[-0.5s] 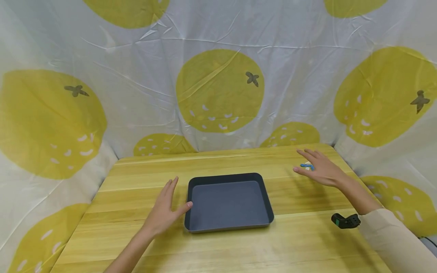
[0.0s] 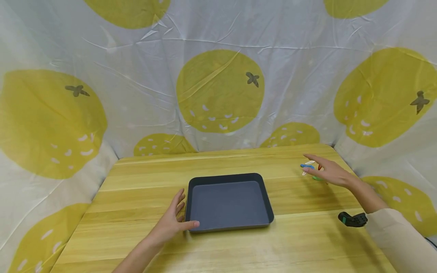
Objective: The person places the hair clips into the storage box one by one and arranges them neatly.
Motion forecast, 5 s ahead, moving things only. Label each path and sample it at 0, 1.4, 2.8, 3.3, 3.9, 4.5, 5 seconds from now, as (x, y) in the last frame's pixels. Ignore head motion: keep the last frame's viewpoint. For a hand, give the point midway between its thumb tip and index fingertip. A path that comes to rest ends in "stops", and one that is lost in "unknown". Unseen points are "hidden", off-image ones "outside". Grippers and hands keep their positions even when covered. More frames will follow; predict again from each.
bright pink hair clip: hidden (338, 180) (335, 179) (323, 173) (293, 169) (268, 173) (251, 178)
left hand: (185, 205) (185, 214) (185, 214) unknown
right hand: (302, 162) (330, 170) (331, 183) (317, 176) (287, 169) (262, 172) (243, 177)

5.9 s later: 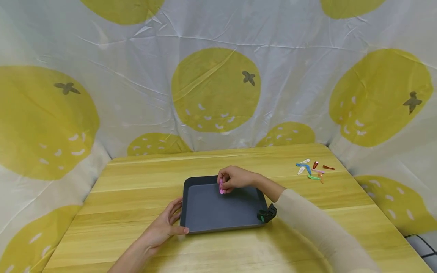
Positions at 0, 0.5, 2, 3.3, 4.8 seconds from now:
bright pink hair clip: (221, 187) (207, 192) (190, 200) stops
right hand: (215, 187) (200, 191) (185, 201) (191, 194) (242, 177)

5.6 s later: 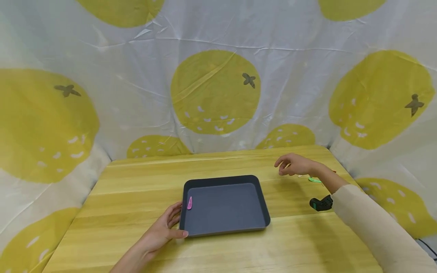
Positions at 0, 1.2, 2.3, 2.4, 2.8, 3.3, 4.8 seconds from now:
green hair clip: (315, 180) (315, 180) (310, 180) (310, 180) (305, 178) (298, 175) (257, 179)
right hand: (274, 170) (306, 177) (305, 180) (305, 180) (300, 177) (292, 173) (251, 178)

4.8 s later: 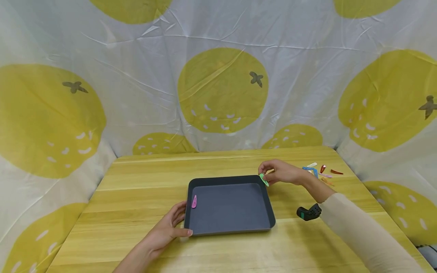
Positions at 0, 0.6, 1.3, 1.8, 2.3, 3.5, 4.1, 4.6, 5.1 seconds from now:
green hair clip: (264, 180) (246, 179) (222, 188) (211, 192) (203, 199) (199, 200) stops
right hand: (257, 178) (239, 179) (218, 188) (205, 194) (197, 202) (193, 201) (194, 199) (201, 194) (217, 187)

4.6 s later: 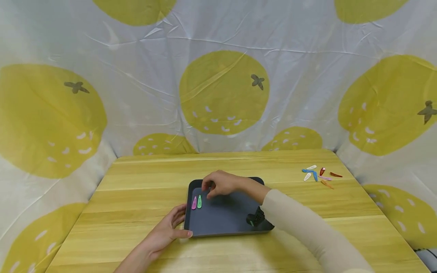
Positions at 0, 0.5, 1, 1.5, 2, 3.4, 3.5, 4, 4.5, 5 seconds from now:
orange hair clip: (326, 184) (326, 184) (326, 184) (326, 184) (326, 184) (326, 184) (325, 186) (325, 186) (322, 183) (308, 179)
right hand: (201, 196) (218, 189) (240, 181) (266, 173) (285, 175) (327, 189) (326, 189) (326, 190) (320, 183) (303, 177)

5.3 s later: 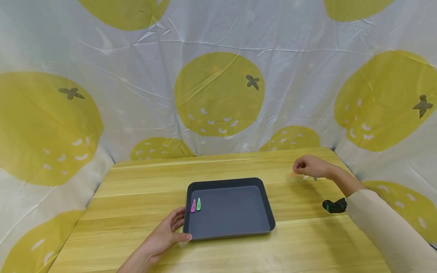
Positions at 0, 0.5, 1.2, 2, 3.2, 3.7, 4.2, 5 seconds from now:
orange hair clip: (294, 174) (273, 173) (250, 179) (221, 192) (204, 207) stops
right hand: (291, 173) (270, 172) (246, 177) (216, 190) (198, 204) (196, 204) (196, 203) (198, 196)

